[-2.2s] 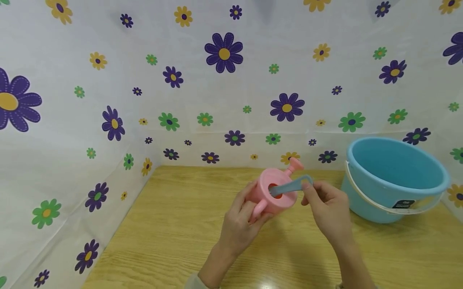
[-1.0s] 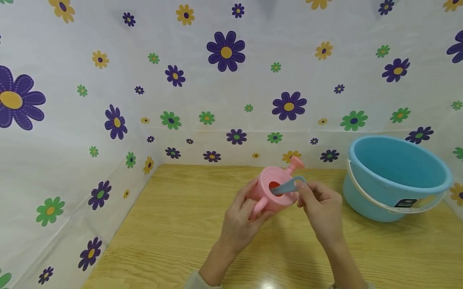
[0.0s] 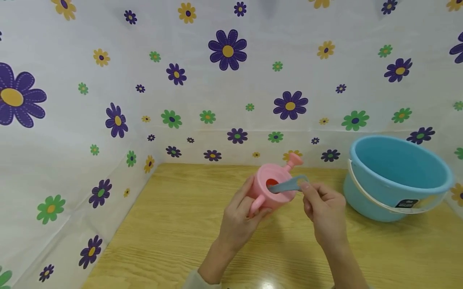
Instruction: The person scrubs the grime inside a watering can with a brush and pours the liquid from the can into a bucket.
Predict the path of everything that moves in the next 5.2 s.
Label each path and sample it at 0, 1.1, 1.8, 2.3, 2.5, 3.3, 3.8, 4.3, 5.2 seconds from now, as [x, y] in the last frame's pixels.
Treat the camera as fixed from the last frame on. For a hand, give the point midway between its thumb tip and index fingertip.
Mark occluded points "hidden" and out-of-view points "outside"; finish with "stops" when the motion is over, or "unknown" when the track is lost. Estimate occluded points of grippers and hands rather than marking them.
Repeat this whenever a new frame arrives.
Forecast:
right hand: [291, 186] [295, 185] [295, 181] [299, 182] [297, 183] [300, 181] [298, 182] stops

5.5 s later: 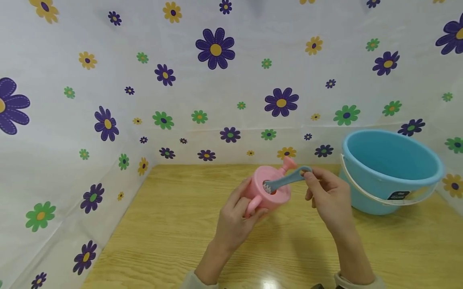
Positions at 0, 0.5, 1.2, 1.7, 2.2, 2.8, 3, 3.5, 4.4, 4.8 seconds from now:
small blue-gray brush: [287, 180] [279, 187] [280, 187] [279, 187] [274, 188] [275, 187] [276, 187] [272, 188] stops
right hand: [291, 172] [274, 184] [275, 185] [275, 187] [269, 188] [271, 187] [272, 187] [267, 188] stops

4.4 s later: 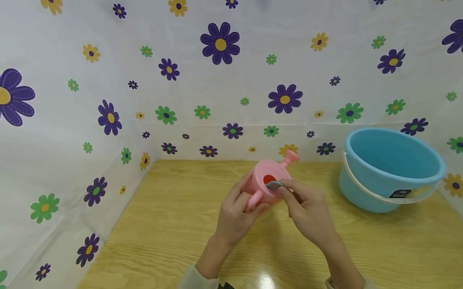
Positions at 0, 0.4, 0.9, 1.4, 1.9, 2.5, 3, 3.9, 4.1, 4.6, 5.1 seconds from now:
small blue-gray brush: [274, 185] [274, 184] [280, 183] [262, 173] [264, 172] [265, 170] [265, 174] [267, 168] [262, 171] [261, 169] [263, 166]
right hand: [268, 185] [267, 184] [274, 181] [253, 164] [254, 164] [256, 161] [257, 163] [258, 159] [254, 161] [251, 158] [253, 156]

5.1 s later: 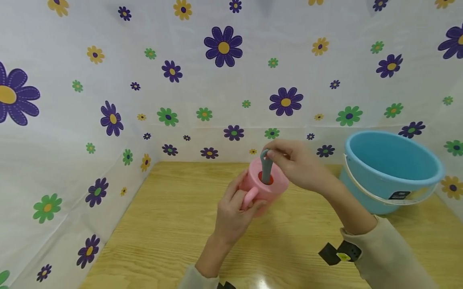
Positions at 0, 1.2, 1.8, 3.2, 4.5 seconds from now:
pink watering can: [265, 183] [264, 182] [263, 181] [257, 178] [259, 181]
right hand: [256, 156] [264, 166] [265, 167] [257, 163] [253, 159]

